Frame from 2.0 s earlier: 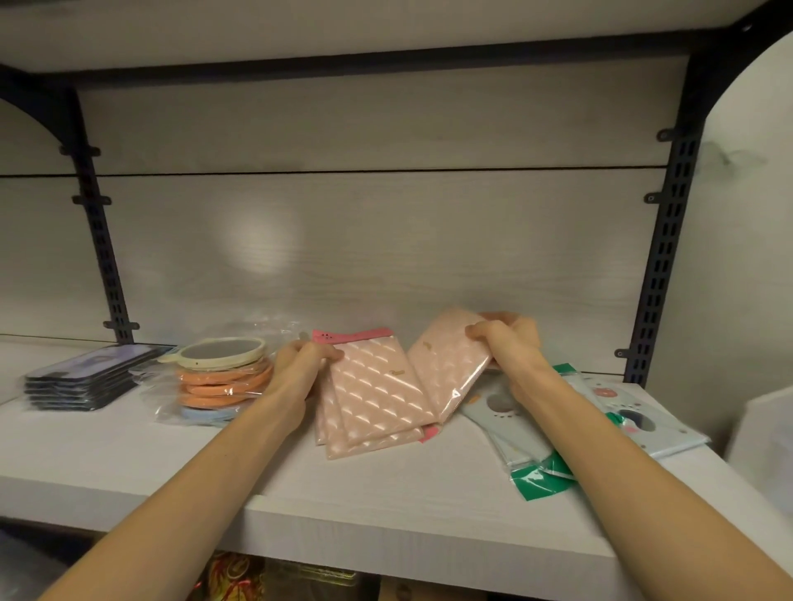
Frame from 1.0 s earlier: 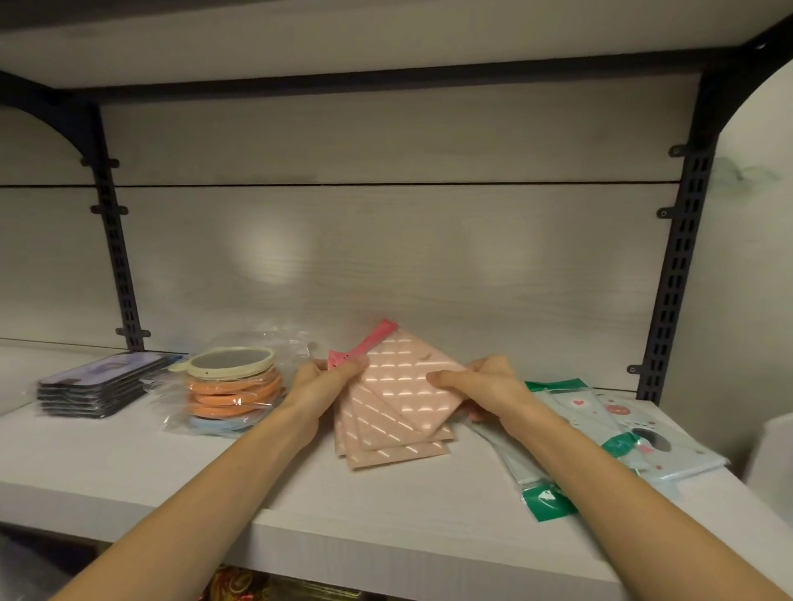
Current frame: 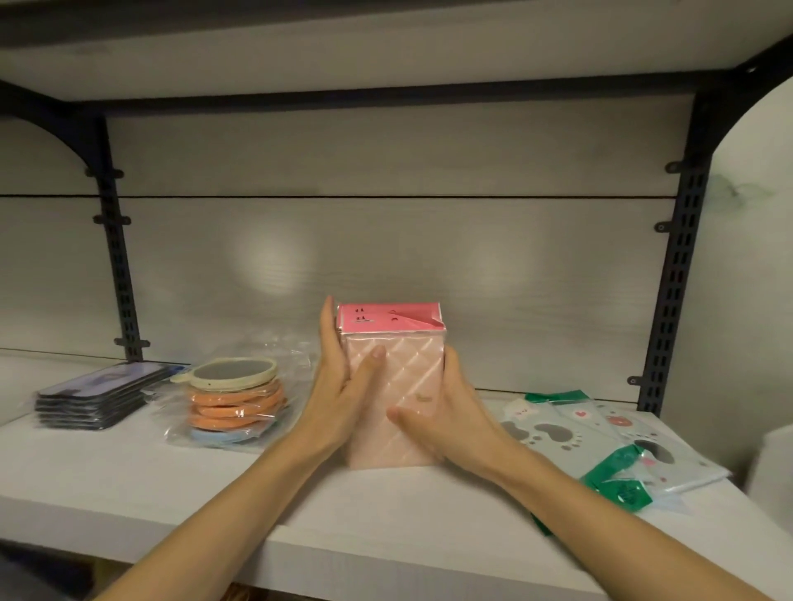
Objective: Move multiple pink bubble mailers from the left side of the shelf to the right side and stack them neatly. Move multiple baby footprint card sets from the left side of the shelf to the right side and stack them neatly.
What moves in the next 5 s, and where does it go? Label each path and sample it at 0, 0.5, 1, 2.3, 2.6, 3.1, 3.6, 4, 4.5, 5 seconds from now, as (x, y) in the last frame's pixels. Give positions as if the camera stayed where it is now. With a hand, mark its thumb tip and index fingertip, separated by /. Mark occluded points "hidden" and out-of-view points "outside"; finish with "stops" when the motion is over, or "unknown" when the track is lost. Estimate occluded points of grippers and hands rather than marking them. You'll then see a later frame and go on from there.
pink quilted mailer: (394, 384) (404, 382) (404, 387) (398, 440) (398, 438) (397, 429) (378, 417) (364, 419) stops
bunch of pink quilted mailers: (394, 403) (400, 399) (400, 400) (387, 491) (380, 495) (374, 487) (350, 465) (362, 467) stops
footprint card pack with white cat: (556, 440) (556, 440) (556, 440) (556, 440) (556, 440) (556, 440) (556, 440) (556, 440) (569, 438) (578, 476)
left hand: (386, 344)/(333, 290) (392, 354)/(380, 327) (387, 349)/(376, 318) (376, 499)/(380, 421) (374, 496)/(378, 423) (370, 487)/(376, 421) (344, 465)/(357, 405) (457, 423)/(464, 387) (530, 433)/(518, 414) (562, 387)/(548, 388)
right hand: (393, 408)/(421, 349) (424, 356)/(437, 321) (424, 352)/(437, 327) (406, 471)/(431, 424) (422, 493)/(430, 426) (414, 481)/(427, 424) (397, 462)/(411, 413) (536, 435)/(591, 416) (591, 437)/(621, 393) (581, 387)/(574, 374)

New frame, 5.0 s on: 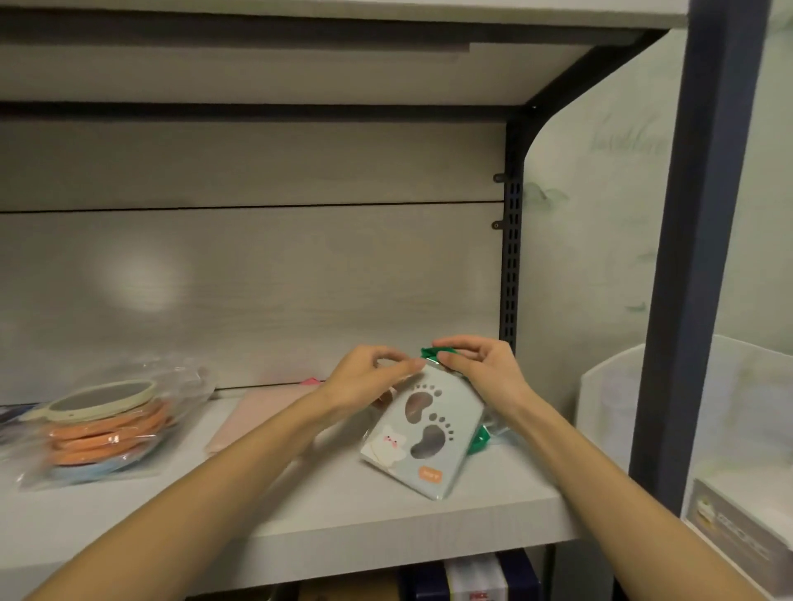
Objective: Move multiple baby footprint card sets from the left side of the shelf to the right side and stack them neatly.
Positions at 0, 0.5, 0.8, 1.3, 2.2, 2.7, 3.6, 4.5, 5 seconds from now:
footprint card pack with white cat: (424, 426) (383, 411) (378, 437) (373, 445) (343, 459) (339, 468) (398, 476) (379, 471) (380, 473)
footprint card pack with Happy Day text: (431, 439) (431, 439) (441, 418) (444, 401) (415, 423) (397, 422) (409, 421) (384, 448) (382, 448)
footprint card pack with orange flower: (446, 388) (446, 388) (446, 388) (446, 388) (446, 388) (456, 406) (490, 367) (423, 422) (420, 420)
footprint card pack with red bear: (497, 406) (497, 406) (497, 406) (497, 406) (497, 406) (497, 406) (497, 406) (482, 400) (483, 387)
left hand: (424, 361)/(418, 364) (351, 370)/(352, 345) (335, 364)/(336, 365) (334, 367)/(330, 375) (352, 359)/(338, 361) (362, 387)/(347, 361) (361, 405)/(367, 387) (381, 402)/(362, 385) (369, 397)/(352, 370)
right hand: (442, 359)/(436, 350) (444, 406)/(459, 405) (429, 427)/(455, 412) (460, 376)/(470, 344) (376, 363)/(376, 364) (455, 384)/(481, 384) (524, 371)/(530, 349) (475, 394)/(511, 391) (525, 374)/(521, 358)

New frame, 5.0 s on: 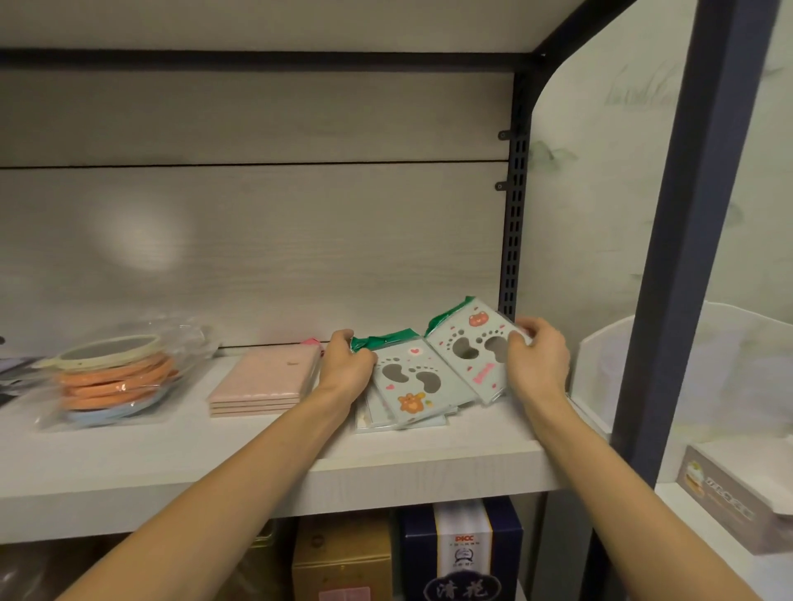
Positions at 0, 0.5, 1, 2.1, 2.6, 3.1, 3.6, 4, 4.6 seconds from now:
footprint card pack with orange flower: (415, 379) (407, 393) hidden hidden hidden hidden hidden hidden hidden
footprint card pack with red bear: (477, 348) (449, 360) (421, 381) (408, 387) hidden hidden hidden hidden hidden
footprint card pack with red bear: hidden hidden (472, 361) (454, 344) (425, 373) (427, 339) (430, 352) stops
left hand: (365, 356)/(350, 330) (380, 342)/(355, 330) (375, 358)/(358, 335) (376, 358)/(365, 341) (392, 356)/(371, 328) (395, 318)/(381, 287) (410, 301)/(399, 287) (406, 302)/(402, 285) (414, 295)/(406, 303)
right hand: (519, 336)/(517, 321) (487, 346)/(488, 337) (470, 359)/(494, 362) (488, 342)/(489, 313) (438, 346)/(458, 349) (436, 346)/(442, 318) (450, 291)/(446, 297) (450, 285)/(450, 285) (444, 293)/(445, 300)

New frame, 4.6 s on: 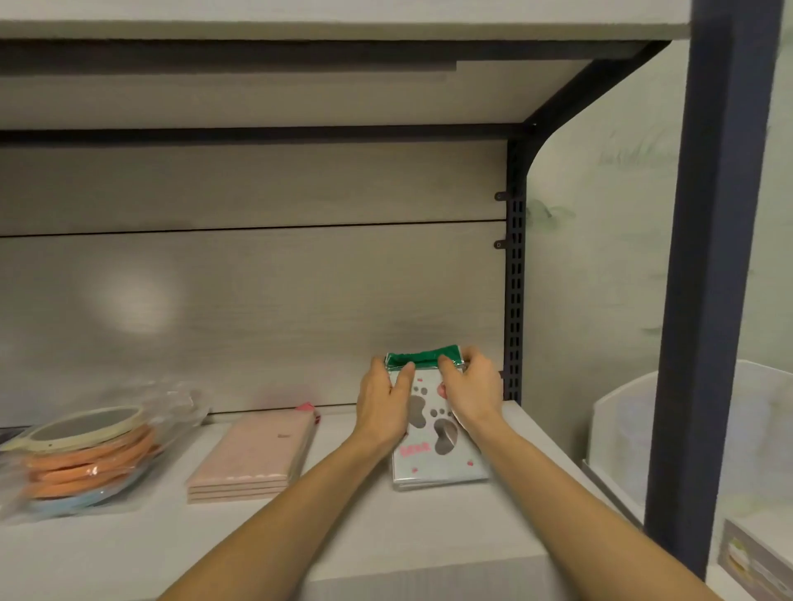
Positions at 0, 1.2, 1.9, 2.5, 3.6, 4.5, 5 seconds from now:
footprint card pack with red bear: (432, 420) (433, 439) (432, 434) (429, 434) (431, 434) (453, 430) (474, 428)
left hand: (413, 359)/(405, 367) (419, 491)/(413, 428) (410, 491)/(407, 430) (408, 491)/(403, 432) (395, 496)/(384, 432) (428, 480)/(423, 431) (460, 473)/(442, 417)
right hand: (445, 356)/(446, 362) (439, 451)/(454, 428) (472, 489)/(459, 434) (471, 482)/(461, 432) (464, 483)/(462, 427) (484, 466)/(485, 418) (494, 453)/(507, 422)

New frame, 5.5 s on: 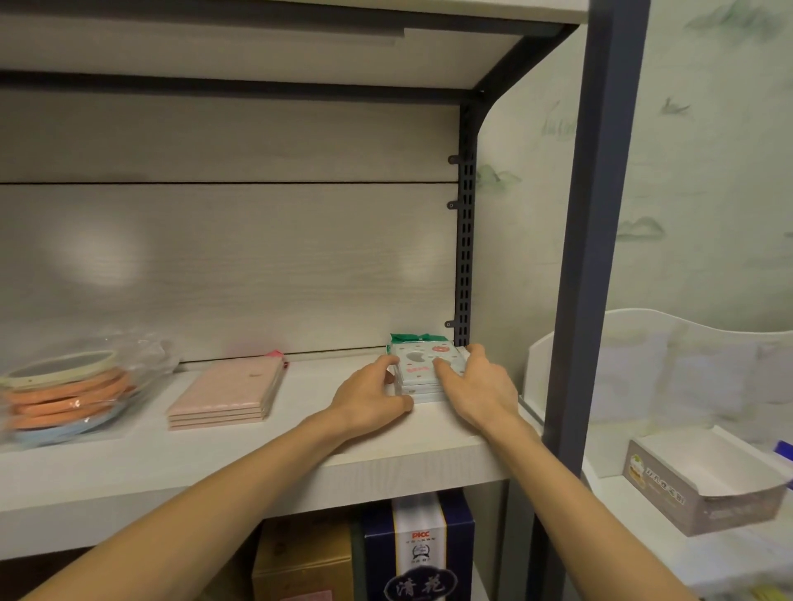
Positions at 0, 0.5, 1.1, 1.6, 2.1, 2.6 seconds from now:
pink quilted mailer: (229, 387) (229, 387) (229, 387) (219, 385) (251, 380) (232, 384)
bunch of pink quilted mailers: (219, 416) (219, 416) (211, 415) (207, 414) (245, 407) (223, 412)
left hand: (411, 399)/(398, 355) (415, 399)/(397, 355) (253, 367)/(238, 342) (210, 426)/(202, 387) (237, 415)/(231, 380) (161, 396)/(168, 362)
right hand: (441, 357)/(464, 353) (425, 367)/(427, 361) (298, 386)/(320, 346) (266, 413)/(275, 382) (296, 408)/(299, 387) (223, 399)/(263, 374)

